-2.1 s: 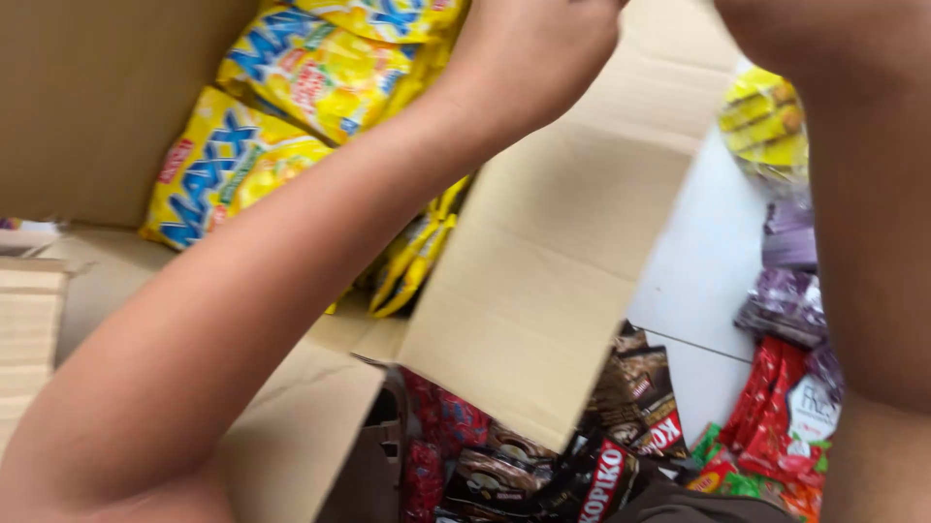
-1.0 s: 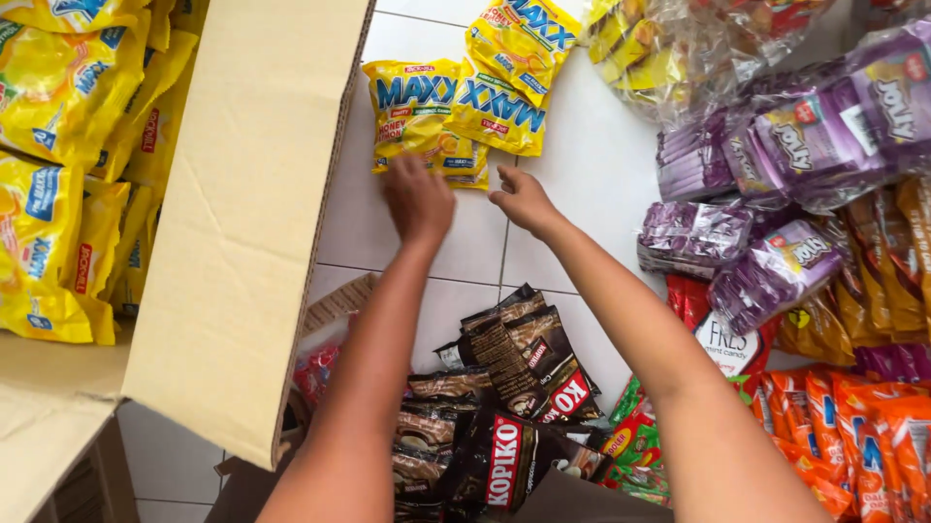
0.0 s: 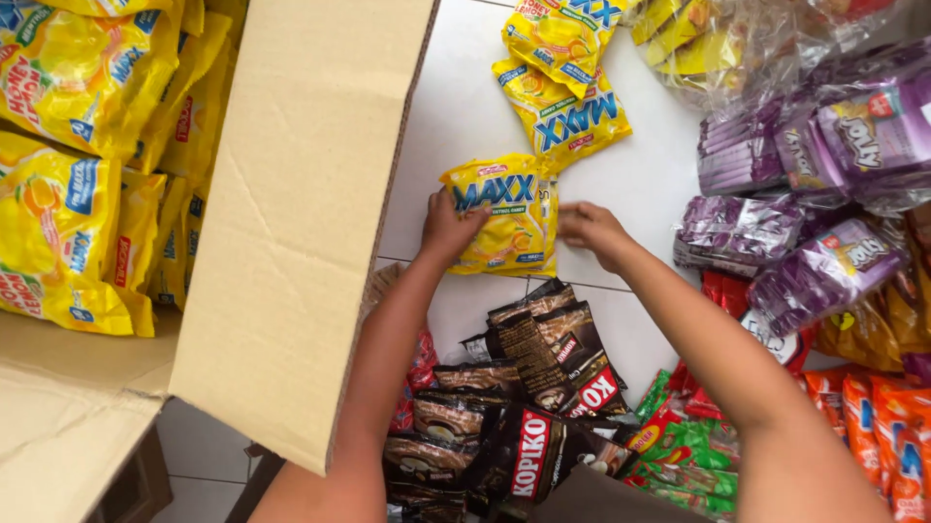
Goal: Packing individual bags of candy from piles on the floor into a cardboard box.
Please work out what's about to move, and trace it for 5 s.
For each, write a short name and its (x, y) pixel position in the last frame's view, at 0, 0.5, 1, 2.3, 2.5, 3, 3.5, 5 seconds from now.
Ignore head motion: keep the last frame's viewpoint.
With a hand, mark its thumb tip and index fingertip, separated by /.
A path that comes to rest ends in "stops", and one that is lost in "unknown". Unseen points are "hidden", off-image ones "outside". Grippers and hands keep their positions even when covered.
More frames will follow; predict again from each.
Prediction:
stack of yellow Maxx candy bags: (502, 215) (521, 240) (606, 334) hidden outside outside outside hidden
left hand: (490, 209)/(458, 191) (492, 190)/(496, 197) (530, 160)/(543, 161) outside outside outside (319, 35)/outside unknown
right hand: (563, 219)/(559, 209) (541, 235)/(538, 215) (662, 215)/(648, 166) unknown

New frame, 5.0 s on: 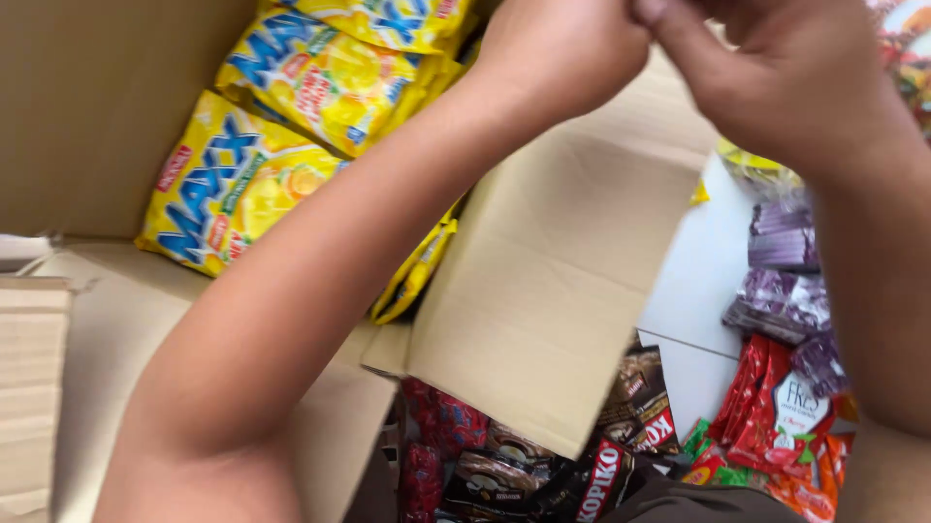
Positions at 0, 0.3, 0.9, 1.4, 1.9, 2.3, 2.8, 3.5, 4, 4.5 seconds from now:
yellow Maxx candy bag: (634, 121) (634, 121) (634, 121) (634, 121) (633, 127) (615, 153) (614, 259) (594, 258) (900, 216) outside
yellow Maxx candy bag: (638, 182) (638, 182) (638, 182) (638, 182) (662, 195) (646, 214) hidden hidden hidden hidden
right hand: (655, 17)/(651, 13) outside (636, 296)/(630, 276) (617, 251)/(630, 237) (618, 244)/(619, 233) (601, 264)/(605, 257) (653, 271)/(652, 281) (617, 254)/(616, 247) (910, 258)/(909, 178) unknown

